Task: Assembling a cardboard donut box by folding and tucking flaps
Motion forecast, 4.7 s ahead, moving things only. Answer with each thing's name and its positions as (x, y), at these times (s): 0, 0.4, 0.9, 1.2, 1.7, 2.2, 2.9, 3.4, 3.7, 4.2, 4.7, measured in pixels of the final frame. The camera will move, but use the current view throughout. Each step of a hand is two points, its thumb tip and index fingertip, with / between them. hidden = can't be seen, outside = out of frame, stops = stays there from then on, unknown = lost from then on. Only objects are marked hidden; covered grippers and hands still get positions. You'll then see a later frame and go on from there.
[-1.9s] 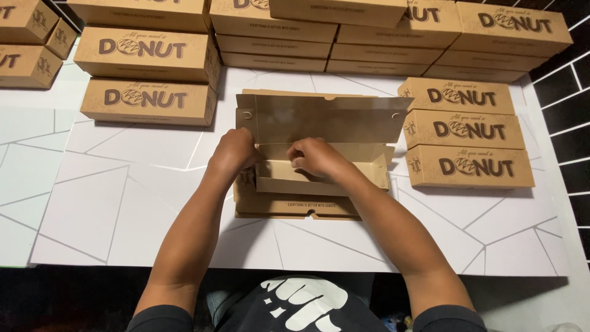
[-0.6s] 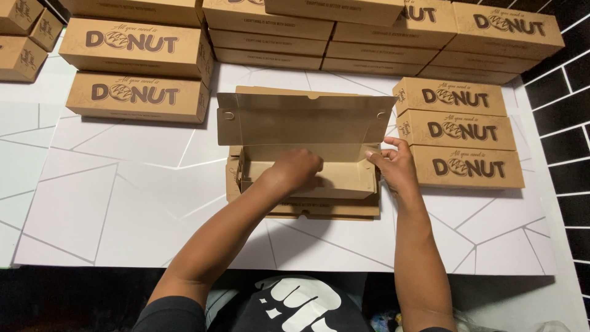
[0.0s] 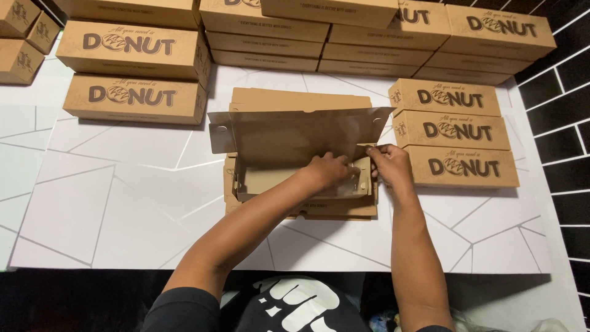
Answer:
brown cardboard donut box: (301, 159) (300, 157) (300, 160) (300, 169) (298, 175) (298, 169) (297, 154) stops
left hand: (333, 182)/(352, 171) (332, 187)/(361, 178) (334, 181)/(340, 175) (346, 177)/(347, 171) (357, 165)/(356, 159) (365, 169)/(354, 164) (348, 159)/(352, 156) (348, 158)/(352, 156) (346, 160)/(352, 158) (347, 156)/(352, 156) (357, 162)/(353, 161)
right hand: (370, 152)/(373, 153) (358, 141)/(362, 141) (361, 150)/(361, 147) (365, 169)/(364, 164) (364, 169)/(359, 161) (373, 168)/(372, 154) (362, 155)/(361, 157) (364, 156)/(365, 157) (364, 156)/(365, 157) (361, 155)/(363, 157) (358, 156)/(359, 160)

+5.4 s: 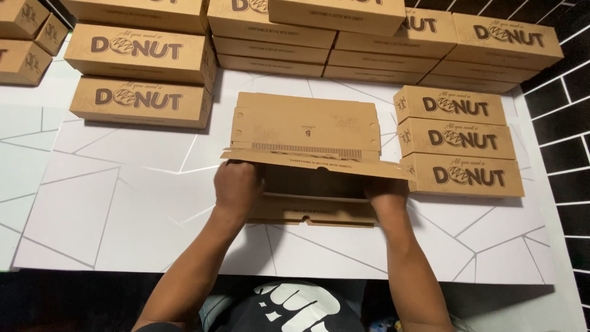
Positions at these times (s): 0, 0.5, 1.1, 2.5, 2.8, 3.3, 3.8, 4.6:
left hand: (252, 174)/(250, 182) (244, 162)/(248, 170) (242, 164)/(243, 167) (191, 165)/(193, 153) (261, 193)/(246, 152) (297, 201)/(296, 154) (274, 193)/(272, 151) (259, 197)/(268, 163)
right hand: (358, 170)/(361, 169) (363, 187)/(365, 180) (368, 192)/(369, 178) (409, 215)/(413, 173) (391, 217)/(405, 163) (315, 199)/(316, 171) (335, 198)/(342, 170) (357, 196)/(361, 176)

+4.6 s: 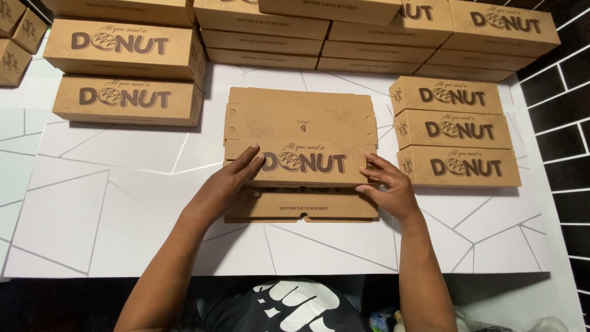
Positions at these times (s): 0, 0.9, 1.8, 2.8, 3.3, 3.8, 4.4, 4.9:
brown cardboard donut box: (302, 165) (310, 162) (308, 153) (305, 154) (302, 152) stops
left hand: (256, 193)/(264, 158) (266, 175)/(265, 147) (376, 123)/(388, 113) (388, 135)/(389, 131) (381, 136)/(381, 130) (373, 137)/(372, 132) (375, 146)/(373, 139) (366, 136)/(378, 133)
right hand: (356, 190)/(359, 170) (369, 177)/(396, 145) (362, 161)/(376, 145) (391, 138)/(389, 137) (393, 136)/(391, 136) (392, 139)/(389, 138) stops

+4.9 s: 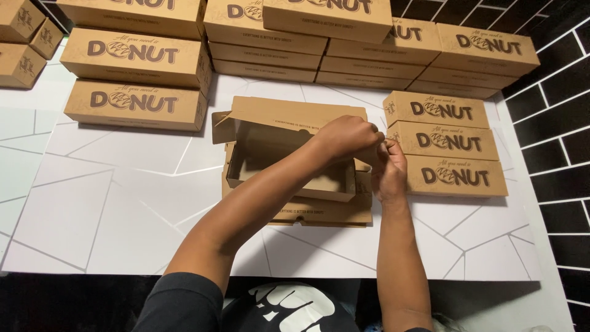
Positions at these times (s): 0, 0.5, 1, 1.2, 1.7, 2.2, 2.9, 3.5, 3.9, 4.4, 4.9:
brown cardboard donut box: (295, 159) (295, 159) (294, 159) (294, 160) (296, 164) (307, 161) (315, 156) (319, 155) (318, 156) (321, 161) (323, 162)
left hand: (360, 143)/(371, 140) (357, 142)/(371, 142) (368, 143)/(374, 137) (373, 146)/(377, 135) (370, 149)/(383, 132) (352, 136)/(359, 127) (329, 133)/(339, 118) (249, 136)/(258, 118) (251, 132)/(260, 121) (245, 140)/(262, 119) (252, 145)/(260, 135)
right hand: (381, 144)/(378, 144) (377, 145)/(377, 145) (376, 148)/(377, 147) (375, 147)/(376, 143) (374, 153)/(372, 152) (378, 150)/(394, 129) (383, 159)/(394, 124) (371, 155)/(386, 153) (303, 167)/(303, 156) (254, 154)/(259, 131) (265, 153)/(269, 146)

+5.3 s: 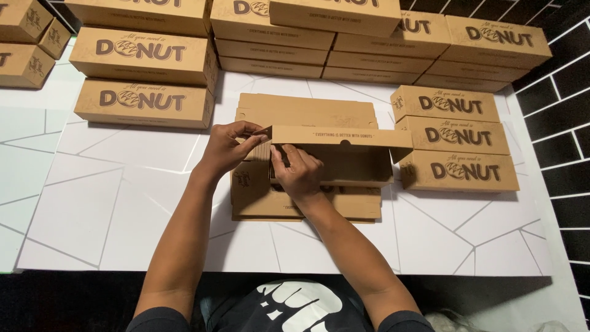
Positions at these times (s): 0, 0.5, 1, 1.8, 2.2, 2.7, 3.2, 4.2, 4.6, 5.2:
brown cardboard donut box: (332, 157) (332, 159) (333, 159) (333, 158) (333, 158) (331, 154) (329, 150) (316, 149) stops
left hand: (263, 137)/(265, 131) (265, 142)/(266, 138) (266, 144)/(268, 141) (265, 145)/(267, 142) (260, 152)/(268, 142) (269, 156)/(266, 145) (265, 144)/(262, 143) (243, 138)/(257, 113) (242, 134)/(258, 114) (244, 139)/(257, 127)
right hand: (274, 147)/(284, 150) (267, 149)/(269, 150) (270, 149)/(273, 151) (279, 154)/(278, 163) (276, 147)/(272, 150) (293, 164)/(295, 172) (312, 135)/(299, 143) (388, 150)/(379, 114) (389, 148)/(375, 117) (385, 159)/(387, 118)

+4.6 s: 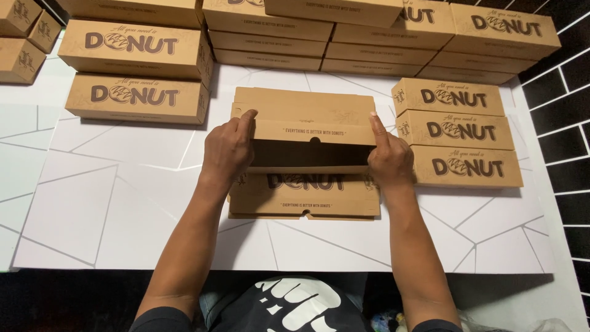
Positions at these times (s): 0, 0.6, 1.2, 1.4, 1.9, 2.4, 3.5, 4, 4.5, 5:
left hand: (237, 132)/(253, 111) (239, 137)/(252, 124) (244, 165)/(246, 115) (252, 161)/(258, 111) (259, 172)/(268, 149) (270, 172)/(275, 144) (262, 169)/(275, 162) (295, 170)/(299, 170) (270, 159)/(269, 157) (269, 139)/(278, 132)
right hand: (389, 145)/(374, 114) (384, 156)/(387, 114) (373, 163)/(374, 128) (382, 174)/(375, 126) (362, 184)/(365, 146) (358, 180)/(358, 150) (353, 174)/(353, 167) (329, 173)/(329, 167) (354, 169)/(356, 164) (354, 150)/(356, 132)

